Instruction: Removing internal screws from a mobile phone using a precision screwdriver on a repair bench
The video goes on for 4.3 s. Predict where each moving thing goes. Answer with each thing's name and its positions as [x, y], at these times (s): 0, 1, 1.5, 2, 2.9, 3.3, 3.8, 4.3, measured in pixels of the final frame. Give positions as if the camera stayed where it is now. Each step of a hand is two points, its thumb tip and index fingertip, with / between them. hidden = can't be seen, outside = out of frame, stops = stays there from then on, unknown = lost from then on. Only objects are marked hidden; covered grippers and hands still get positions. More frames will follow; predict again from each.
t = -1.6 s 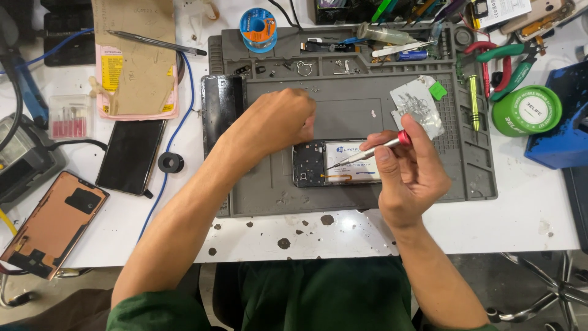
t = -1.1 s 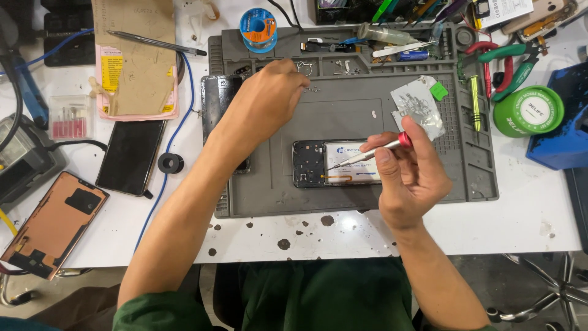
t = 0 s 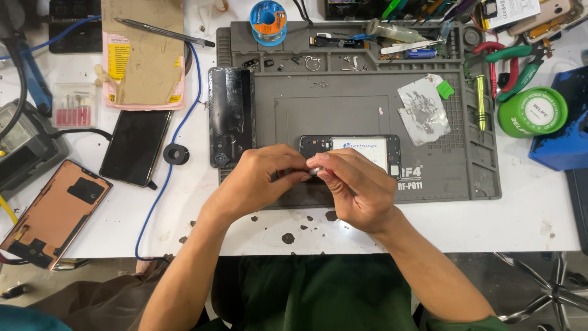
silver precision screwdriver with red cap: [317, 171] [296, 180] [299, 179] [297, 179] [299, 182] [308, 170] [308, 168] [315, 165]
left hand: [306, 176]/[315, 167] [300, 183]/[307, 179] [312, 188]/[306, 176] [315, 189]/[317, 181] [314, 179]/[305, 175] [308, 186]/[308, 168] [303, 183]/[300, 172] [299, 185]/[296, 173]
right hand: [321, 169]/[314, 156] [311, 184]/[289, 193] [314, 179]/[298, 184] [311, 179]/[293, 181] [303, 187]/[298, 186] [316, 176]/[308, 173] [316, 173]/[304, 168] [321, 168]/[317, 153]

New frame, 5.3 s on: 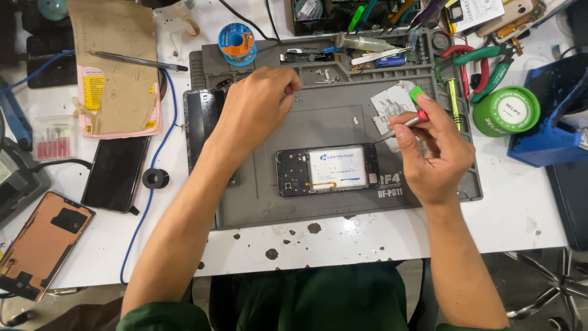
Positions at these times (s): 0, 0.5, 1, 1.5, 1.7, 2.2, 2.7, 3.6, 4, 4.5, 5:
silver precision screwdriver with red cap: [401, 128] [394, 133] [380, 140] [383, 134] [389, 135] [392, 135] [397, 135] [407, 134] [402, 136] [396, 135] [396, 137]
left hand: [281, 98]/[291, 93] [292, 100]/[295, 96] [312, 102]/[315, 96] [376, 147]/[366, 143] [383, 152]/[374, 141] [382, 148]/[374, 137] [364, 151]/[364, 145] stops
right hand: [399, 125]/[418, 99] [380, 129]/[394, 114] [374, 140]/[372, 129] [375, 134]/[377, 121] [379, 132]/[389, 116] [380, 132]/[395, 116] [386, 134]/[404, 114] [406, 132]/[431, 105] [389, 133]/[416, 112] [381, 133]/[401, 117] [388, 134]/[400, 120]

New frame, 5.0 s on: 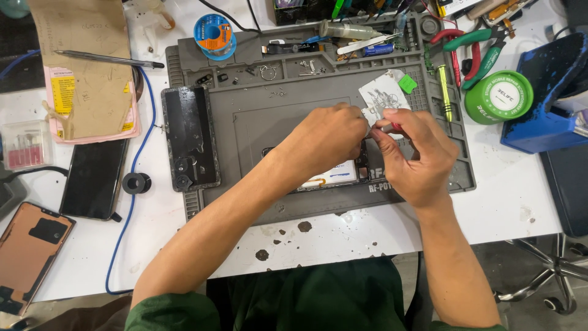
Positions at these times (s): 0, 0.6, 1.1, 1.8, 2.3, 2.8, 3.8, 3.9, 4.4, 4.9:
silver precision screwdriver with red cap: [382, 129] [386, 127] [383, 128] [387, 126] [387, 129] [390, 124] [387, 128] [389, 127] [405, 132] [397, 131]
left hand: [350, 141]/[351, 138] [272, 80]/[285, 74] [267, 85]/[282, 82] [318, 98]/[322, 98] [380, 138]/[371, 127] [384, 134]/[368, 126] [353, 142]/[355, 137] [354, 143]/[355, 137] [354, 138]/[352, 135] [294, 86]/[305, 82]
right hand: [374, 126]/[386, 111] [382, 130]/[387, 112] [376, 129]/[384, 114] [389, 124]/[395, 110] [380, 126]/[393, 110] [389, 123]/[398, 102] [387, 128]/[398, 106] [384, 129]/[396, 107] [402, 129]/[426, 103] [391, 129]/[409, 107]

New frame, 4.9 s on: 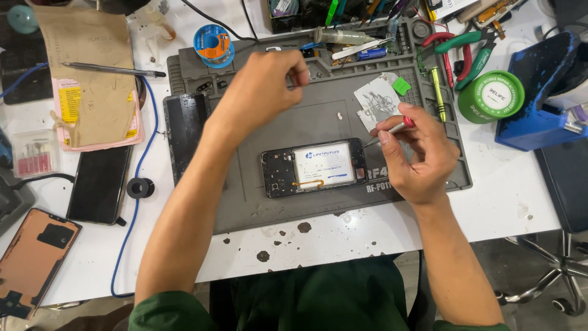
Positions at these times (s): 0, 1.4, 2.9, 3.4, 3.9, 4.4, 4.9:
silver precision screwdriver with red cap: [390, 131] [369, 143] [379, 136] [394, 143] [395, 138] [390, 143] [387, 147]
left hand: [291, 92]/[302, 88] [355, 153]/[363, 147] [353, 152]/[353, 147] [351, 150]/[351, 147] [353, 151]/[354, 148] [311, 101]/[321, 97] [259, 89]/[275, 86]
right hand: [386, 130]/[401, 109] [360, 139]/[365, 126] [383, 133]/[387, 115] [389, 142]/[415, 119] [388, 139]/[412, 112] [379, 141]/[402, 125] [375, 144]/[399, 132]

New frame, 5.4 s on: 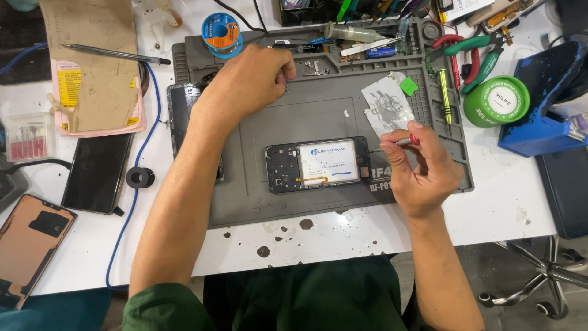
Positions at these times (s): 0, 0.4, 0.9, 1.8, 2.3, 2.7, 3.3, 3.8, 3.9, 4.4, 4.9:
silver precision screwdriver with red cap: [399, 143] [396, 142] [384, 145] [394, 139] [391, 142] [392, 140] [395, 140] [416, 150] [425, 153] [405, 150] [396, 159]
left hand: [267, 85]/[284, 84] [267, 83]/[286, 83] [313, 97]/[325, 95] [381, 149]/[376, 146] [383, 156]/[384, 149] [383, 158]/[380, 144] [364, 155]/[363, 149] [359, 154]/[354, 155] [357, 155]/[350, 154] [333, 119]/[340, 117] [253, 84]/[268, 82]
right hand: [387, 141]/[411, 126] [385, 143]/[400, 129] [383, 148]/[389, 129] [398, 139]/[405, 121] [396, 140]/[400, 124] [389, 142]/[398, 125] [395, 142]/[408, 121] [423, 153]/[453, 127] [426, 154]/[457, 128] [408, 152]/[424, 127] [377, 153]/[407, 144]

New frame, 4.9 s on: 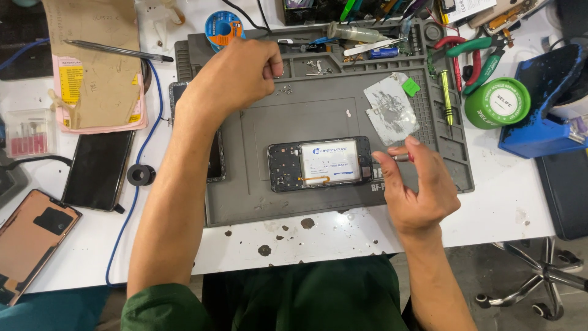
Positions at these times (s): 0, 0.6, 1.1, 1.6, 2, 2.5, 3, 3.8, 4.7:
silver precision screwdriver with red cap: [399, 158] [373, 167] [398, 159] [388, 159] [402, 153] [403, 157] [401, 156] [398, 159] [423, 179]
left hand: [257, 82]/[272, 79] [265, 82]/[282, 85] [334, 117]/[346, 114] [377, 168]/[375, 158] [387, 164]/[382, 156] [390, 167]/[386, 156] [382, 165]/[384, 161] [358, 163]/[362, 160] [362, 159]/[359, 159]
right hand: [380, 152]/[410, 143] [369, 164]/[376, 160] [391, 155]/[407, 146] [384, 156]/[394, 141] [408, 153]/[419, 135] [403, 156]/[420, 139] [400, 156]/[413, 140] [387, 159]/[411, 142] [409, 179]/[457, 162]

